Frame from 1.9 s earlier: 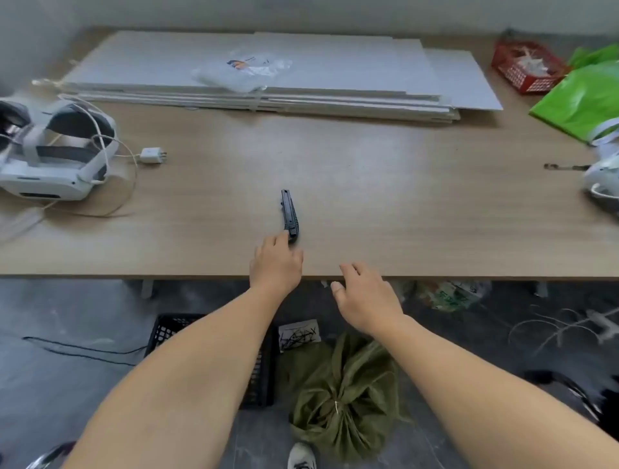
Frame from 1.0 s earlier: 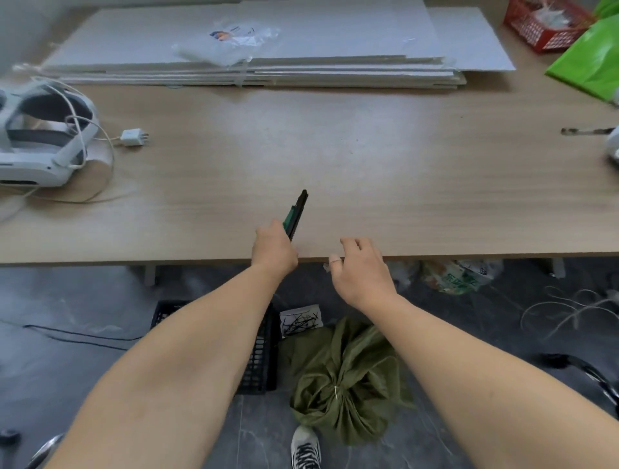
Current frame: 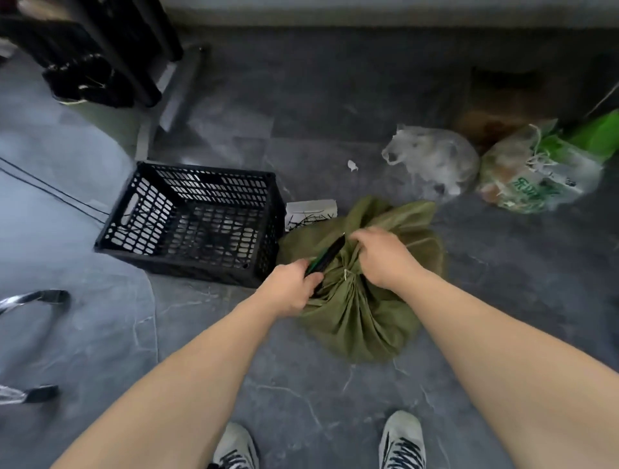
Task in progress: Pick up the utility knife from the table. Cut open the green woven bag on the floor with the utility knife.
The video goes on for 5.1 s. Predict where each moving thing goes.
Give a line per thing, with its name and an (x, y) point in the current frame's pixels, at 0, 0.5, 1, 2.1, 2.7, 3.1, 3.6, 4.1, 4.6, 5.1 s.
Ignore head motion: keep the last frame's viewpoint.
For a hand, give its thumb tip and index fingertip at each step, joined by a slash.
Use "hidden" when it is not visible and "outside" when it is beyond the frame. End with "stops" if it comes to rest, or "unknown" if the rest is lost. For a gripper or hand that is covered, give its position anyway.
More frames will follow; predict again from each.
black and green utility knife: (324, 259) (325, 273) (326, 275) (312, 285) (310, 282) (311, 276) (311, 278) (319, 277) (319, 274) (326, 276)
green woven bag: (363, 295) (363, 295) (355, 287) (350, 290) (350, 291) (348, 293) (350, 291) stops
left hand: (320, 273)/(308, 281) (318, 274)/(306, 285) (317, 273)/(304, 285) (303, 280)/(286, 293) (303, 280)/(291, 289) (306, 276)/(300, 275) (306, 281)/(302, 282) (312, 280)/(305, 287) (317, 277)/(304, 271) (328, 279)/(315, 284)
right hand: (365, 250)/(350, 238) (361, 279)/(354, 244) (352, 266)/(349, 250) (338, 271)/(345, 254) (339, 271)/(345, 269) (339, 271)/(349, 280) (343, 257)/(335, 260) (345, 252)/(335, 260) (337, 258)/(329, 263) (345, 257)/(337, 263)

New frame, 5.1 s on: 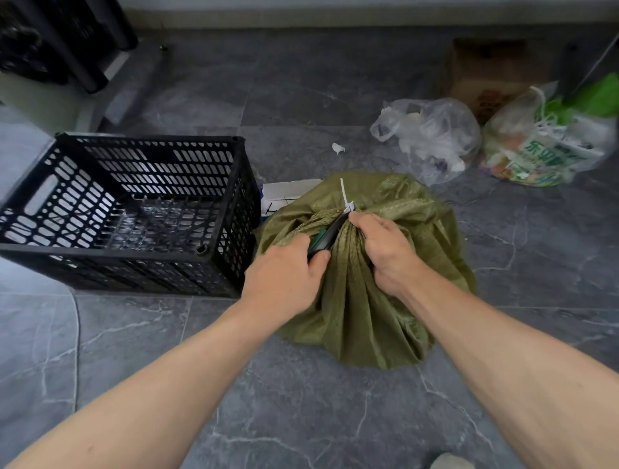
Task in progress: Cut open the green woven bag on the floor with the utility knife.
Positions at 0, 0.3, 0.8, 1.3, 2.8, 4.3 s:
black and green utility knife: (324, 238) (326, 236) (329, 226) (334, 225) (299, 188) (261, 202)
green woven bag: (356, 274) (355, 272) (350, 269) (353, 266) (333, 274) (330, 284)
white zip tie: (345, 198) (345, 198) (345, 198) (345, 198) (345, 198) (354, 175)
left hand: (328, 246)/(307, 256) (331, 244)/(316, 266) (331, 234)/(315, 249) (338, 231)/(326, 251) (305, 196)/(294, 219) (277, 219)/(265, 218)
right hand: (348, 216)/(338, 225) (348, 213)/(342, 218) (354, 197)/(337, 207) (356, 196)/(346, 220) (317, 203)/(311, 210) (362, 163)/(361, 170)

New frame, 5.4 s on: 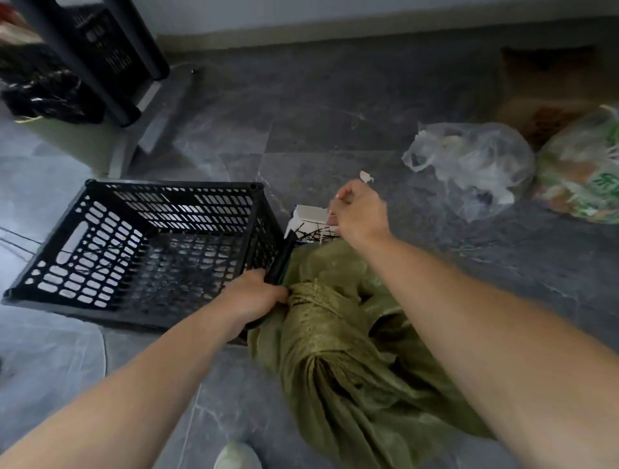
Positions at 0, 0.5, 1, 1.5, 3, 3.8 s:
black and green utility knife: (280, 264) (284, 256) (280, 254) (268, 243) (294, 291) (285, 316)
green woven bag: (353, 353) (353, 353) (353, 353) (353, 353) (381, 328) (404, 319)
left hand: (300, 295)/(288, 282) (289, 278)/(285, 280) (290, 273)/(285, 274) (293, 265)/(283, 264) (292, 306)/(283, 274) (278, 322)/(266, 315)
right hand: (340, 202)/(337, 201) (326, 205)/(325, 204) (310, 207)/(308, 211) (310, 232)/(309, 240) (397, 294)/(395, 272) (415, 275)/(416, 263)

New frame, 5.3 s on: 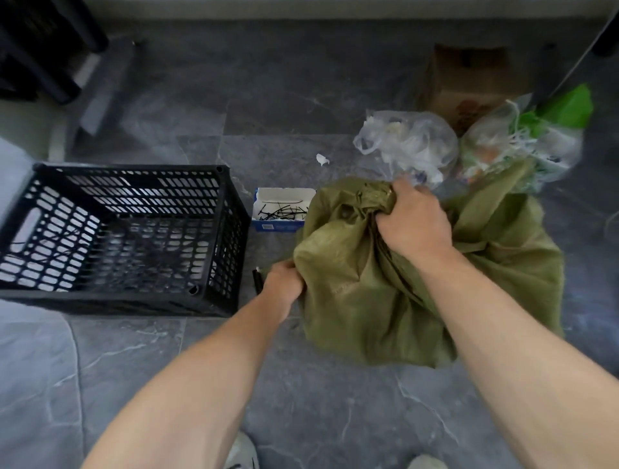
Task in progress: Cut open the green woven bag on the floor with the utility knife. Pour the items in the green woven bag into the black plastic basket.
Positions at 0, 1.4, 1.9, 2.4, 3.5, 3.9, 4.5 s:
green woven bag: (387, 276) hidden hidden outside outside outside (1, 176)

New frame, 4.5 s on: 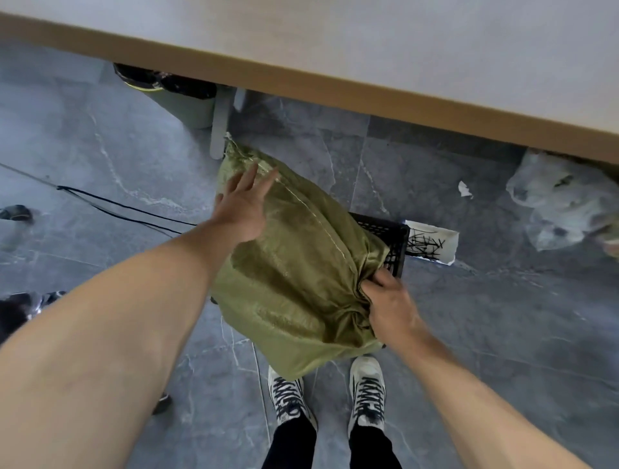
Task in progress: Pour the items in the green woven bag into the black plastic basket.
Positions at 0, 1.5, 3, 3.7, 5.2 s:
green woven bag: (295, 271) (313, 286) (309, 305) (288, 352) (274, 415)
left hand: (257, 211)/(274, 164) (252, 271)/(225, 228) (108, 308)/(138, 293) (38, 359)/(50, 371) outside
right hand: (381, 312)/(358, 299) (445, 267)/(433, 258) (500, 338)/(470, 319) (463, 404)/(464, 418) (455, 336)/(431, 330)

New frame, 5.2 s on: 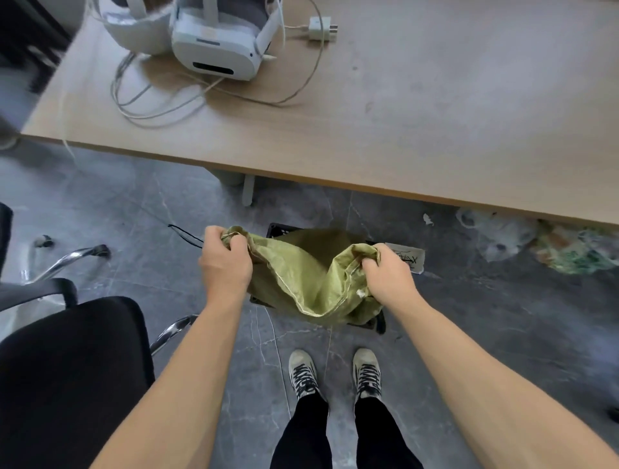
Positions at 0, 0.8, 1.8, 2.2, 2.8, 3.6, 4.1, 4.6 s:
green woven bag: (311, 278) (315, 282) (317, 279) (314, 274) (313, 274) (311, 272) (319, 276) (309, 257)
left hand: (231, 239)/(232, 242) (238, 232)/(238, 233) (245, 213)/(244, 214) (235, 197)/(234, 198) (227, 189)/(225, 189) (200, 166)/(192, 169) (204, 172)/(198, 176) (114, 84)/(97, 88)
right hand: (370, 257)/(364, 259) (377, 259)/(370, 261) (378, 238)/(369, 240) (383, 221)/(372, 222) (385, 212)/(374, 213) (385, 191)/(377, 191) (391, 193)/(381, 198) (420, 127)/(406, 132)

